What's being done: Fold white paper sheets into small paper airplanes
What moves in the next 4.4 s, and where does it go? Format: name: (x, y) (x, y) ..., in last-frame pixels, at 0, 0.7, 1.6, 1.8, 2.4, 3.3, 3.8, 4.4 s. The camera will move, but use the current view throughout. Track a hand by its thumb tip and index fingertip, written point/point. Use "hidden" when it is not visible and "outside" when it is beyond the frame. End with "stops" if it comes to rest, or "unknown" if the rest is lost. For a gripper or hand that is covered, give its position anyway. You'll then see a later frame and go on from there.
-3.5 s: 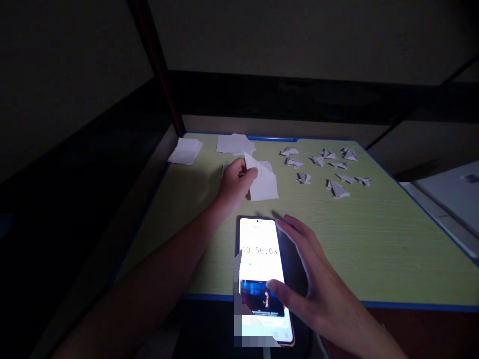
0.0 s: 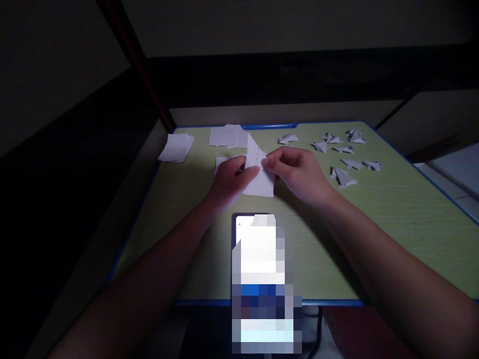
right hand: (260, 161)/(265, 167) (258, 173)/(258, 145) (259, 170)/(254, 154) (259, 169)/(255, 156) (265, 163)/(261, 161) (259, 162)/(262, 169) (263, 160)/(273, 173) (264, 158)/(268, 165)

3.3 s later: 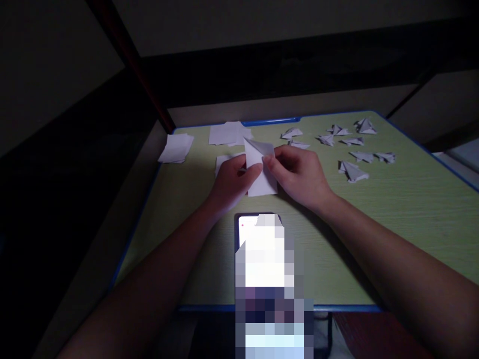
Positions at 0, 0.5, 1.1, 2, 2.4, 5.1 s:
right hand: (260, 159)/(264, 166) (264, 157)/(276, 170) (266, 154)/(270, 162) (270, 156)/(274, 161) stops

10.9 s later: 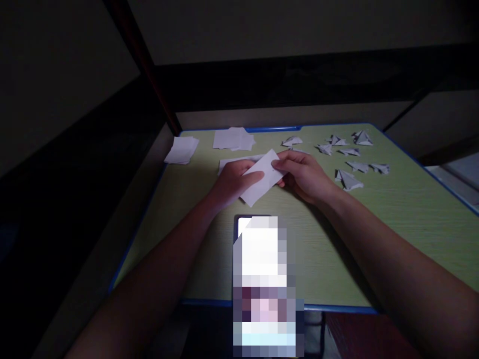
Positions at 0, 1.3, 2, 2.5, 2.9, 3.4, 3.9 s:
white paper sheet with creased corner: (262, 177) (261, 182) (263, 190) (262, 191) (260, 187) stops
left hand: (263, 175)/(260, 176) (258, 147)/(276, 169) (268, 154)/(278, 171) (271, 165)/(276, 171) (266, 164)/(272, 172) (267, 165)/(269, 173) (270, 172)/(266, 178)
right hand: (271, 164)/(274, 166) (272, 165)/(272, 163) (266, 172)/(265, 168) (265, 170)/(265, 161) (272, 157)/(275, 162) stops

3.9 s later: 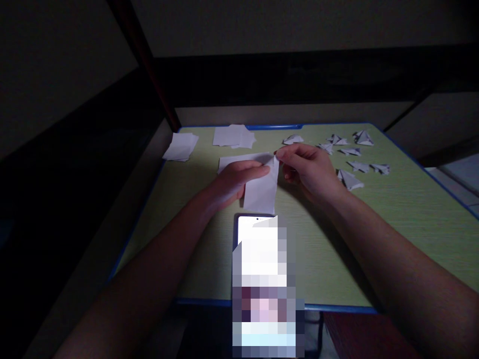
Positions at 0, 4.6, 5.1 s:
left hand: (272, 171)/(268, 176) (266, 166)/(268, 166) (268, 172)/(261, 164)
right hand: (276, 155)/(278, 159) (382, 176)/(374, 173) (260, 161)/(261, 168)

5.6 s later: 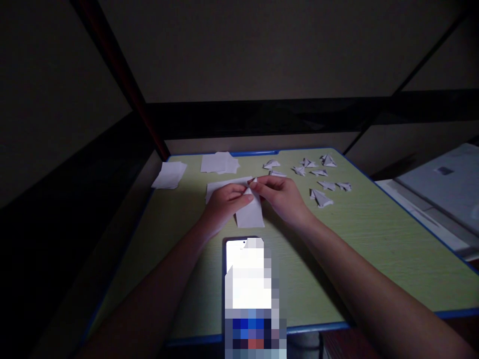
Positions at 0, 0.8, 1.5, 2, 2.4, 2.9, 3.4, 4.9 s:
white paper sheet with creased corner: (249, 206) (249, 202) (252, 196) (257, 199) (251, 198) (252, 207) stops
left hand: (254, 197)/(251, 194) (252, 189)/(248, 189) (247, 194)/(246, 188) (249, 197)/(248, 197) (246, 178)/(251, 191) (255, 193)/(254, 202) (255, 193)/(255, 197) (257, 200)/(255, 204)
right hand: (250, 185)/(249, 189) (253, 187)/(258, 192) (256, 186)/(265, 190) (264, 178)/(267, 178) (260, 179)/(265, 180) (261, 180)/(262, 182) (258, 180)/(262, 188) (261, 178)/(263, 184)

